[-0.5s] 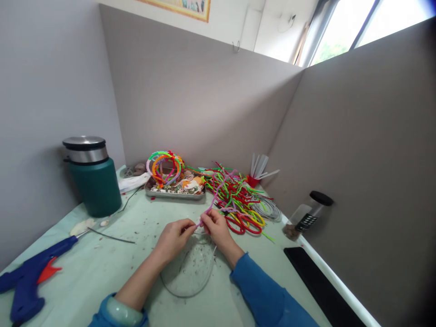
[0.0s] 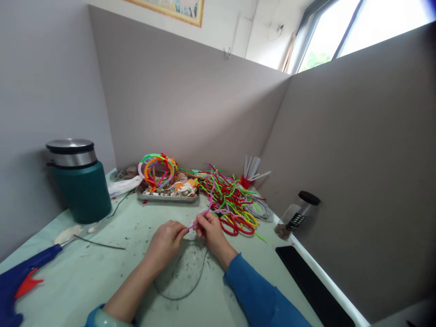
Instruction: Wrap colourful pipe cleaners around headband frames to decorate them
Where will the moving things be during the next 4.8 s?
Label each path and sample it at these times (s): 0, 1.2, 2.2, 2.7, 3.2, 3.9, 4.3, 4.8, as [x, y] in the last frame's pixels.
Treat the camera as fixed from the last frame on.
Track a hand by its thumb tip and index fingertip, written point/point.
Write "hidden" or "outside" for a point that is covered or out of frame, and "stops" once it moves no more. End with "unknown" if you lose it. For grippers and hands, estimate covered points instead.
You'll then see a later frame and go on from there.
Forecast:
purple pipe cleaner: [206, 210] [208, 208] [201, 230] [176, 250] [171, 272] [183, 286] [163, 276] [156, 282]
left hand: [188, 229]/[189, 235] [195, 232]/[194, 242] [192, 223]/[193, 232] [178, 214]/[182, 215] [187, 225]/[192, 230] [186, 227]/[186, 235] [189, 225]/[187, 232] [190, 228]/[186, 233]
right hand: [200, 214]/[200, 221] [201, 213]/[200, 220] [199, 215]/[197, 225] [174, 251]/[181, 261] [197, 215]/[194, 216] [192, 223]/[192, 230] [194, 218]/[191, 224] [189, 226]/[190, 228]

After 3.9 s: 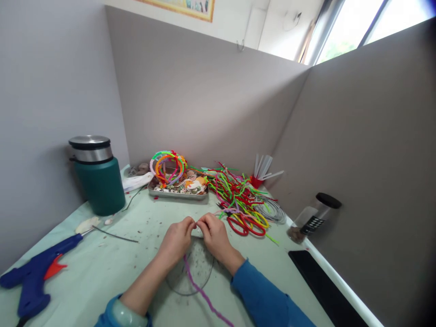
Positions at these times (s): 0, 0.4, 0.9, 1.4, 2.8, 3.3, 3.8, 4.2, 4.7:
purple pipe cleaner: [193, 282] [173, 271] [166, 276] [175, 269] [192, 223] [197, 223] [197, 217] [195, 213] [191, 206]
left hand: [195, 224]/[196, 232] [199, 223]/[197, 229] [199, 225]/[195, 230] [202, 224]/[200, 231] [196, 221]/[197, 227] [198, 223]/[199, 231] [191, 221]/[193, 228] [182, 217]/[183, 223] [174, 207]/[172, 210]
right hand: [201, 221]/[201, 228] [204, 215]/[201, 222] [198, 224]/[199, 226] [204, 222]/[207, 223] [220, 207]/[217, 206] [214, 213]/[213, 216] [224, 209]/[223, 210] stops

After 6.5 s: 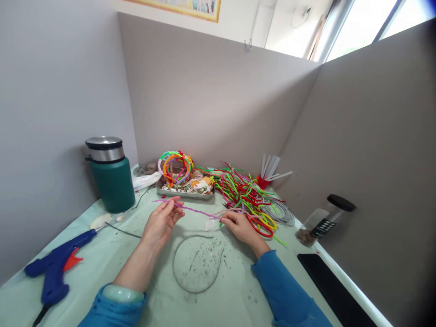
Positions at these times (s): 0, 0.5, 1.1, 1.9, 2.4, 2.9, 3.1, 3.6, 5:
purple pipe cleaner: [191, 209] [193, 215] [194, 212] [240, 195] [209, 201] [208, 199] [209, 202] [208, 204] [203, 206]
thin grey headband frame: [193, 292] [193, 292] [193, 292] [193, 292] [196, 288] [193, 299] [192, 299] [190, 302] [185, 296]
left hand: [175, 202]/[179, 199] [173, 203]/[177, 200] [165, 201]/[168, 196] [204, 235]/[207, 236] [199, 228]/[205, 228] [204, 232]/[208, 237] [206, 232]/[210, 238] [209, 235]/[211, 239] [204, 222]/[201, 226]
right hand: [223, 220]/[225, 226] [224, 225]/[229, 231] [228, 223]/[231, 229] [220, 216]/[220, 218] [214, 219]/[215, 222] [210, 223]/[214, 226] [210, 223]/[213, 228] [209, 226]/[213, 230] [210, 224]/[211, 222]

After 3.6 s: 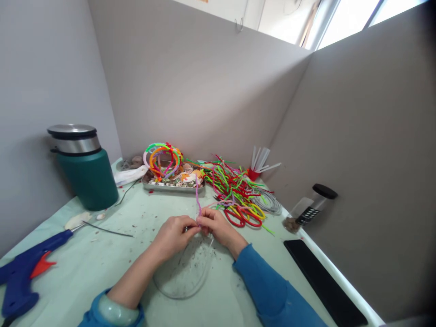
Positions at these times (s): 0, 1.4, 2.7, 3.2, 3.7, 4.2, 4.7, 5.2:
purple pipe cleaner: [198, 197] [192, 200] [199, 198] [195, 195] [201, 193] [199, 195] [202, 195] [209, 196]
thin grey headband frame: [178, 298] [172, 292] [172, 295] [182, 295] [178, 301] [176, 302] [175, 299] [183, 281]
left hand: [198, 228]/[201, 232] [193, 216]/[191, 220] [189, 233]/[186, 233] [194, 227]/[193, 231] [195, 230]/[199, 236] [198, 232]/[198, 237] [200, 231]/[198, 239] [198, 222]/[202, 215]
right hand: [198, 219]/[202, 223] [199, 217]/[200, 215] [198, 214]/[200, 214] [195, 218]/[195, 220] [201, 215]/[204, 221] [199, 219]/[203, 223] [201, 215]/[202, 220] [203, 213]/[204, 217]

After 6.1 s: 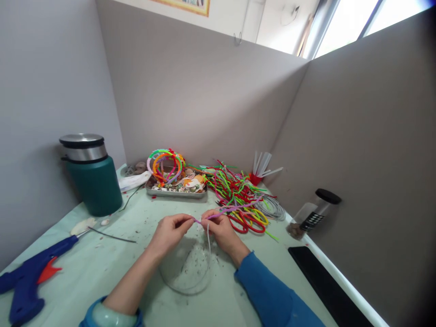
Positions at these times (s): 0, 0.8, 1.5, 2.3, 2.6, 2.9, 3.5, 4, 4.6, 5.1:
purple pipe cleaner: [229, 210] [229, 209] [212, 186] [201, 185] [198, 187] [198, 187] [207, 189] [211, 195] [226, 208] [202, 198]
thin grey headband frame: [186, 293] [182, 307] [182, 307] [181, 305] [178, 313] [174, 312] [181, 322] [191, 298] [188, 301] [185, 307]
left hand: [194, 220]/[196, 224] [195, 225]/[194, 232] [198, 229]/[198, 239] [195, 223]/[189, 237] [196, 223]/[192, 236] [198, 222]/[194, 235] [202, 229]/[193, 241] [200, 227]/[201, 224] [194, 222]/[193, 226] [199, 234]/[200, 237]
right hand: [202, 222]/[204, 222] [198, 228]/[200, 229] [198, 225]/[198, 224] [196, 226]/[194, 227] [196, 226]/[194, 229] [197, 227]/[197, 228] [199, 220]/[199, 225] stops

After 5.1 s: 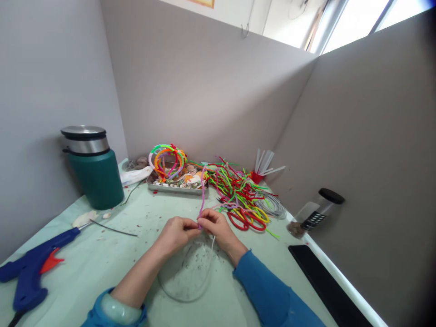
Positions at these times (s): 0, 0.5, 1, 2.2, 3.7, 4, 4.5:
purple pipe cleaner: [204, 194] [208, 198] [210, 199] [210, 191] [216, 197] [213, 197] [217, 204]
thin grey headband frame: [185, 301] [187, 300] [191, 286] [185, 304] [189, 288] [186, 298] [186, 303]
left hand: [200, 230]/[201, 233] [203, 226]/[201, 228] [199, 218]/[200, 219] [200, 229]/[200, 233] [194, 220]/[194, 227] [198, 227]/[197, 236] [202, 230]/[199, 239]

